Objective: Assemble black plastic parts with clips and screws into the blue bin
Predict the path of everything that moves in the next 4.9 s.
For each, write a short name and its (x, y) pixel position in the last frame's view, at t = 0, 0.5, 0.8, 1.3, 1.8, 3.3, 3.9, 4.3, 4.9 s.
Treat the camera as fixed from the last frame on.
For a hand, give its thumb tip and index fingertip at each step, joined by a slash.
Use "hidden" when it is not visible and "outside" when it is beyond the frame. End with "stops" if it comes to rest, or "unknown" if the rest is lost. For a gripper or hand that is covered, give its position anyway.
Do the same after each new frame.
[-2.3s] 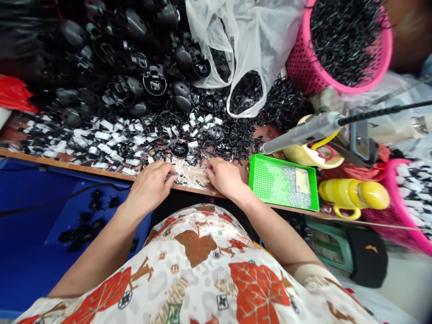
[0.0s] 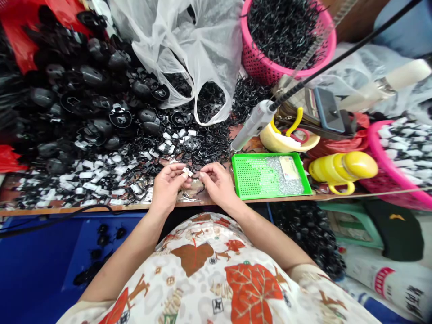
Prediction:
round black plastic shell: (153, 169) (153, 169) (153, 169) (153, 169) (153, 169) (153, 170) (175, 177) (193, 183) (179, 187)
small white plastic gearbox: (187, 172) (194, 178) (196, 176) (196, 185) (191, 179) (188, 185) (200, 181) (193, 182) (177, 182)
left hand: (191, 174)/(185, 167) (195, 184)/(196, 173) (196, 181)/(195, 176) (199, 190)/(196, 182) (193, 185)/(193, 175) (169, 176)/(160, 166) (162, 161)/(165, 149) (192, 187)/(197, 177) (184, 184)/(181, 179)
right hand: (200, 174)/(201, 175) (196, 177)/(201, 178) (198, 177)/(200, 178) (198, 179)/(198, 179) (198, 181)/(198, 184) (188, 184)/(188, 174) (199, 185)/(200, 175) (194, 188)/(193, 177) (206, 193)/(199, 187)

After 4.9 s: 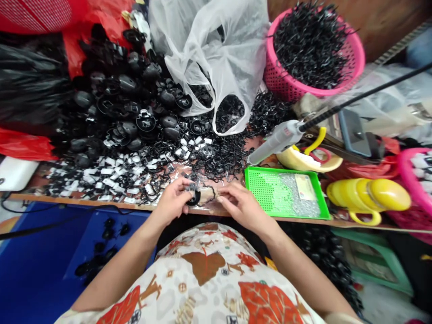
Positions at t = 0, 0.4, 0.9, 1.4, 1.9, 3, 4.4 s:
round black plastic shell: (192, 194) (166, 177) (172, 201) (187, 201) (187, 206) (200, 208) (189, 211)
small white plastic gearbox: (190, 189) (163, 175) (171, 198) hidden hidden (198, 200) (190, 205)
thin black plastic leg piece: (210, 192) (210, 192) (187, 193) (183, 198) (192, 204) hidden hidden
thin black plastic leg piece: hidden hidden hidden hidden (208, 176) (198, 191) (191, 197)
left hand: (197, 191)/(194, 186) (166, 174)/(158, 168) (176, 196)/(172, 187) (192, 201)/(189, 194) (188, 202)/(186, 195) (203, 201)/(197, 197) (187, 197)/(190, 196)
right hand: (217, 203)/(211, 197) (212, 191)/(206, 189) (195, 191)/(197, 195) (191, 210)/(186, 198) (210, 175)/(211, 176) (201, 187)/(210, 193) (196, 195)/(201, 199)

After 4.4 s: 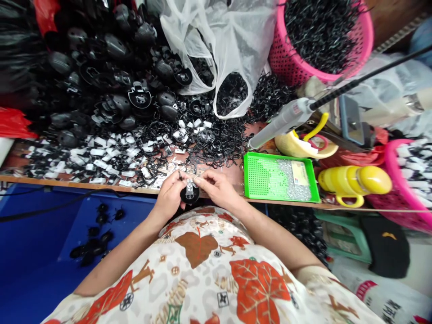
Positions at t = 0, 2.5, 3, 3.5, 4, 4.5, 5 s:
round black plastic shell: (190, 193) hidden (175, 177) (186, 179) (187, 182) (192, 187) (191, 181)
small black plastic cover: hidden hidden hidden (227, 160) (220, 176) (209, 178) (193, 179)
translucent white plastic bag: (217, 43) (217, 43) (218, 10) (222, 33) stops
right hand: (196, 177)/(201, 182) (176, 128)/(178, 120) (216, 121)/(209, 107) (228, 161)/(223, 157) (218, 181)/(216, 165) (206, 186)/(208, 166) (191, 196)/(187, 172)

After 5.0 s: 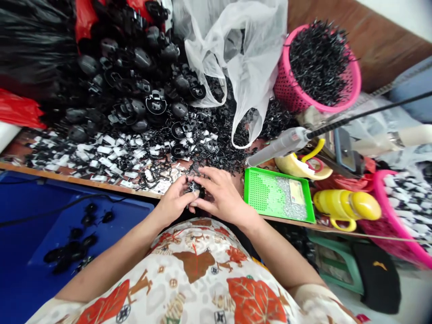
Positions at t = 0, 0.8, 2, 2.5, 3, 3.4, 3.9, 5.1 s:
grey electric screwdriver: (278, 147) (278, 147) (278, 147) (278, 147) (316, 133) (355, 184) (331, 170) (344, 185)
round black plastic shell: (194, 188) (197, 186) (198, 220) (204, 184) (227, 196) (239, 195) (236, 193) (236, 192)
small black plastic cover: (197, 186) (198, 184) (201, 214) (201, 178) (225, 189) (237, 190) (234, 187) (233, 187)
left hand: (202, 191)/(200, 183) (202, 192)/(198, 171) (204, 221)/(208, 218) (209, 185)/(204, 171) (238, 194)/(225, 185) (249, 194)/(237, 187) (245, 189)/(233, 184) (246, 189)/(234, 184)
right hand: (193, 204)/(192, 179) (213, 186)/(212, 178) (210, 218)/(212, 222) (263, 172)/(255, 170) (270, 153)/(281, 135) (305, 178)/(317, 170) (294, 167)/(299, 166) (291, 177)/(287, 164)

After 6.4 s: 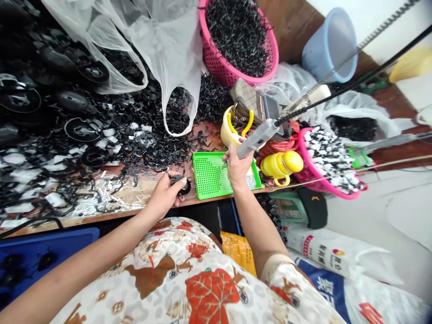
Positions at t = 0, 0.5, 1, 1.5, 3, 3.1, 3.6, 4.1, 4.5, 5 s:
grey electric screwdriver: (255, 140) (261, 142) (239, 149) (224, 154) (271, 146) (275, 145) (257, 140) (255, 142) (255, 142) (251, 146)
round black plastic shell: (182, 185) (181, 186) (182, 185) (181, 185) (188, 190) stops
right hand: (232, 143)/(240, 139) (235, 143)/(246, 135) (201, 160)/(202, 152) (193, 164)/(197, 157) (241, 147)/(249, 135) (240, 149)/(241, 135) (233, 143)/(239, 141) (231, 146)/(238, 144) (231, 146)/(240, 140) (215, 155)/(218, 141)

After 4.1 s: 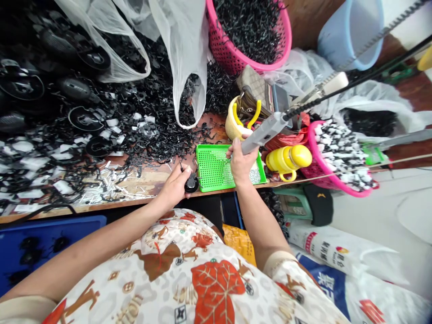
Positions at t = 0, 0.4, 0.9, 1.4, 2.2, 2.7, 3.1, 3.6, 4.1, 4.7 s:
grey electric screwdriver: (262, 134) (262, 134) (258, 136) (240, 143) (255, 129) (278, 130) (236, 129) (229, 127) (220, 120) (211, 113)
round black plastic shell: (192, 183) (191, 183) (192, 184) (192, 185) (190, 183) (183, 180) (184, 178) (186, 179) hidden hidden
left hand: (192, 168)/(189, 173) (193, 168)/(189, 173) (193, 167)/(190, 173) (194, 171)/(191, 175) (196, 170)/(190, 172) (195, 184)/(184, 173) (198, 183)/(186, 172) (197, 189)/(189, 170) (99, 228)/(105, 219) (154, 173)/(157, 171)
right hand: (236, 137)/(243, 136) (236, 138)/(246, 132) (219, 146)/(223, 131) (206, 150)/(209, 144) (232, 132)/(239, 128) (240, 131)/(247, 121) (199, 140)/(201, 131) (186, 144)/(193, 141) (186, 134)/(199, 124) (199, 150)/(203, 145)

